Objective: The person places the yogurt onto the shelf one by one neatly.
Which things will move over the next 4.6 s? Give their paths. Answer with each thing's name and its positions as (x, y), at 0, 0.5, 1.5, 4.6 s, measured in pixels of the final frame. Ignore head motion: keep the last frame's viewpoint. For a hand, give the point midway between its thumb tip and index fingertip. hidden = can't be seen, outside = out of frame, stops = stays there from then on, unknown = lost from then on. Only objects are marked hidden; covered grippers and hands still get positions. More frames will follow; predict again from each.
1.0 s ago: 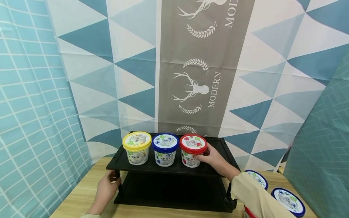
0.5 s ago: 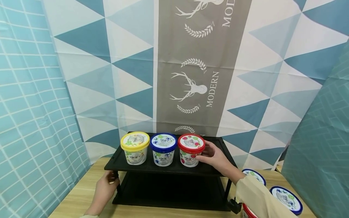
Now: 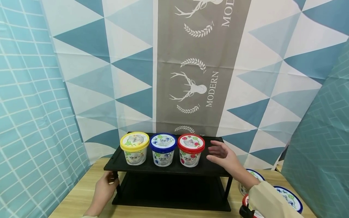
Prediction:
right hand: (208, 150) (217, 153) (256, 180) unknown

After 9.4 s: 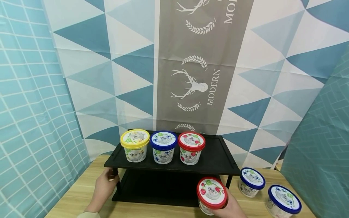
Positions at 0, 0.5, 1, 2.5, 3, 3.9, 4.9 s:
red-lidded yogurt tub: (211, 196) (203, 195) (194, 193) (177, 190) (173, 190) (165, 187) (158, 183)
right hand: (210, 194) (202, 194) (194, 191) (175, 189) (171, 189) (163, 185) (155, 181)

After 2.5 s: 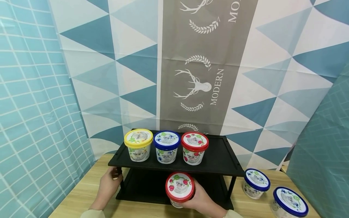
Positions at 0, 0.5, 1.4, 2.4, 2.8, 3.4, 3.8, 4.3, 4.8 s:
red-lidded yogurt tub: (179, 190) (176, 190) (168, 187) (161, 183) (158, 181) (151, 181) (147, 180) stops
right hand: (178, 189) (174, 188) (166, 185) (158, 181) (155, 178) (148, 178) (144, 177) stops

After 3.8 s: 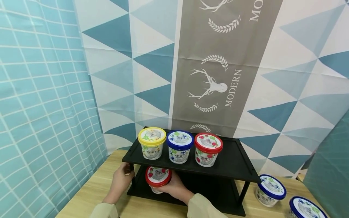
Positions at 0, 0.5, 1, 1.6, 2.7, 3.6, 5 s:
red-lidded yogurt tub: (158, 179) (157, 178) (157, 178) (158, 179) (157, 178) (155, 177) (151, 177)
right hand: (155, 175) (154, 175) (154, 175) (155, 176) (154, 177) (151, 177) (147, 177)

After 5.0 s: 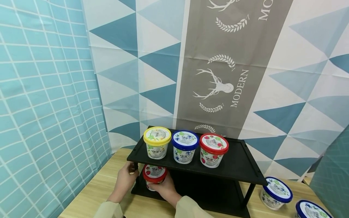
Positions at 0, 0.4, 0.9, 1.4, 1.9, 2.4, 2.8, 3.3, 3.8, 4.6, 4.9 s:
right hand: (151, 176) (150, 176) (151, 176) (153, 177) (161, 181) (175, 179) (189, 181) (199, 184) (211, 187) (226, 190) (232, 192)

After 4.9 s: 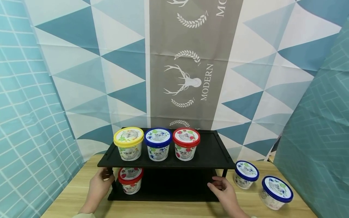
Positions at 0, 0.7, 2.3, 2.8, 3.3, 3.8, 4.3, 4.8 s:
right hand: (207, 181) (222, 184) unknown

